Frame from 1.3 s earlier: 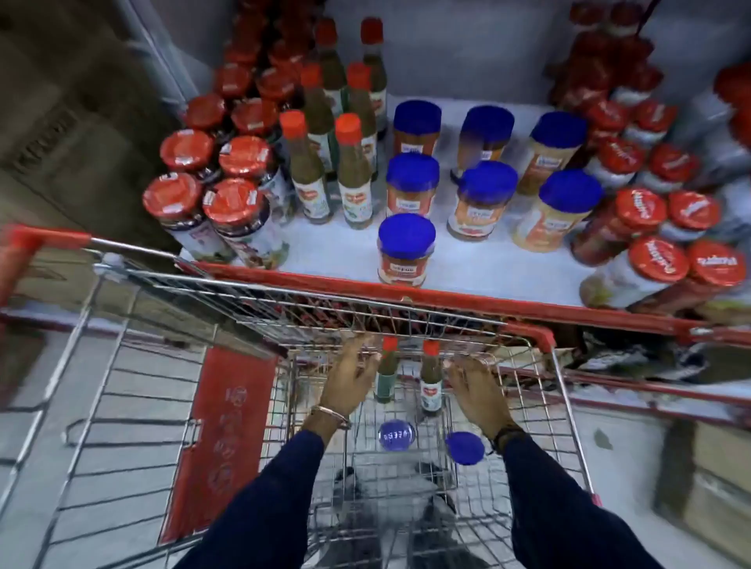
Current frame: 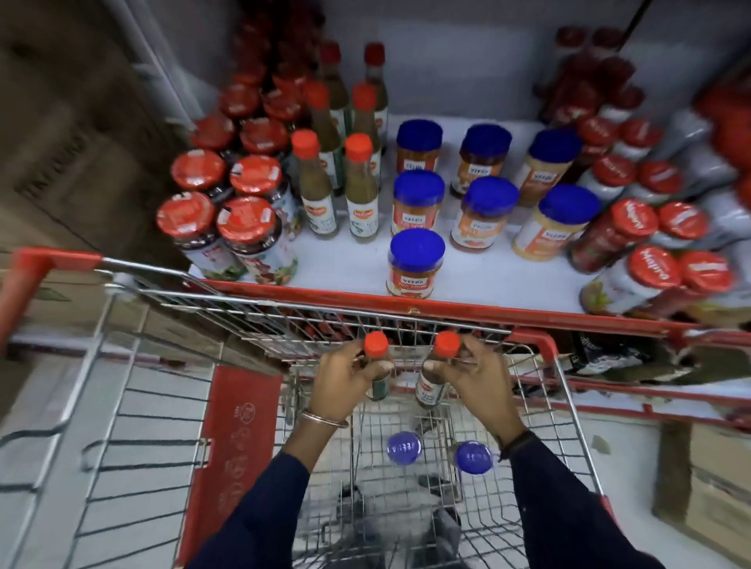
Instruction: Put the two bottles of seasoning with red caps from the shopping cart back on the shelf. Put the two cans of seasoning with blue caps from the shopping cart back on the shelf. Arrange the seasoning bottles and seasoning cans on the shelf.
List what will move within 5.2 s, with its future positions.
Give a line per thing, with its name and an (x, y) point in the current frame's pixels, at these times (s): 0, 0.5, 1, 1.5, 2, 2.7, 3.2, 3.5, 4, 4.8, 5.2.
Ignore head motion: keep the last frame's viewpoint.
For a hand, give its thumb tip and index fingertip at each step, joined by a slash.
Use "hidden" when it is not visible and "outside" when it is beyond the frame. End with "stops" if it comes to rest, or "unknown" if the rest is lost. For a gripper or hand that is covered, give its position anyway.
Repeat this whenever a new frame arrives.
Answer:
green sauce bottle with red cap: (377, 367) (289, 271) (305, 247) (311, 244) stops
green sauce bottle with red cap: (437, 370) (371, 279) (357, 249) stops
blue-capped jar with green label: (404, 448) (404, 448) (404, 448) (404, 448) (404, 448) (417, 448) (452, 405) (499, 324) (508, 276) (490, 273) (490, 273)
blue-capped jar with orange label: (472, 456) (472, 456) (472, 456) (472, 456) (472, 456) (472, 455) (536, 401) (599, 322) (560, 277) stops
left hand: (392, 362)/(385, 352) (303, 257)/(292, 253) (322, 236)/(306, 230) (315, 261)/(296, 234) (404, 426)/(393, 399) (413, 466)/(410, 432) (453, 429)/(450, 379) (510, 344)/(499, 279) (509, 288)/(517, 243) (447, 288)/(450, 255) (320, 228)/(269, 164)
right hand: (425, 365)/(434, 351) (354, 265)/(377, 241) (336, 242)/(359, 224) (344, 251)/(369, 230) (455, 441)/(464, 412) (480, 474)/(470, 437) (527, 436)/(532, 383) (596, 359)/(603, 285) (572, 296)/(568, 248) (517, 290)/(532, 241) (344, 241)/(380, 204)

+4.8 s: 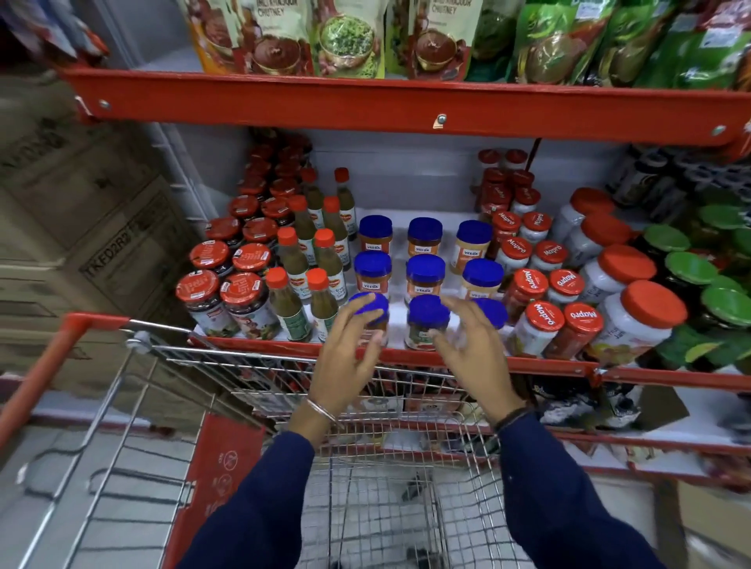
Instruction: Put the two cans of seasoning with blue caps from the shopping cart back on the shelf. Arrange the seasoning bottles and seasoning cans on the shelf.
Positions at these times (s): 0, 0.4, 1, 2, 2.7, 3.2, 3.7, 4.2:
left hand: (379, 329)/(381, 307) (292, 290)/(258, 248) (286, 292)/(279, 268) (288, 294)/(281, 281) (288, 308)/(277, 288) (418, 370)/(402, 328) (416, 368)/(407, 327) (432, 356)/(442, 348)
right hand: (432, 331)/(442, 296) (308, 299)/(335, 273) (309, 293)/(321, 279) (306, 295)/(321, 288) (310, 294)/(329, 275) (439, 340)/(451, 326) (450, 335)/(434, 326) (514, 355)/(504, 341)

